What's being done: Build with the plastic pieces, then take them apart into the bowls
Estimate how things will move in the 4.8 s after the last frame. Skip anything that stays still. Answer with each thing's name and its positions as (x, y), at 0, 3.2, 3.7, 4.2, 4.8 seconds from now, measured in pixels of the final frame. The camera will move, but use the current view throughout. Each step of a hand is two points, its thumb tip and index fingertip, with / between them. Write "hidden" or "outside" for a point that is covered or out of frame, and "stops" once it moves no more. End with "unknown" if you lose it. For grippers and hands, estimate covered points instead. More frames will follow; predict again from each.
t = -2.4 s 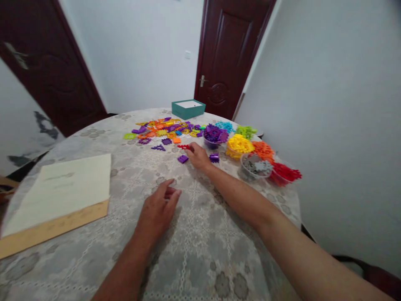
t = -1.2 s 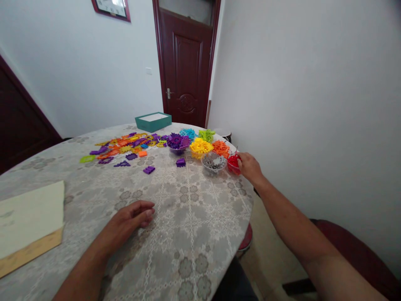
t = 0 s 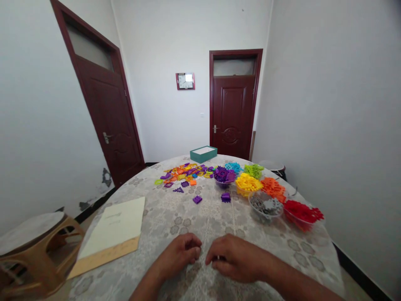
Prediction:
black smartphone: hidden hidden outside (207, 217) (210, 226)
right hand: (216, 266)/(205, 268) outside outside/(181, 288) (212, 211)/(204, 208) (217, 216)/(214, 218)

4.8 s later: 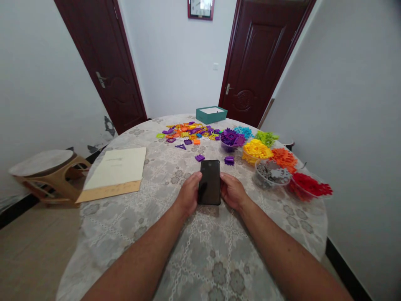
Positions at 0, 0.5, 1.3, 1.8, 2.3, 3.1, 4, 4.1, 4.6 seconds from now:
black smartphone: (209, 182) (210, 181) (211, 177) (205, 172) (205, 172) (208, 174) (205, 172) stops
left hand: (203, 173)/(208, 172) (204, 175)/(212, 172) (202, 175)/(215, 174) (196, 171)/(209, 168) stops
right hand: (219, 174)/(215, 176) (219, 174)/(216, 174) (225, 172)/(221, 168) (217, 190)/(212, 189) (212, 194)/(207, 194) (220, 178)/(214, 166) (204, 195)/(198, 190) (204, 194)/(199, 190) (210, 190)/(204, 186)

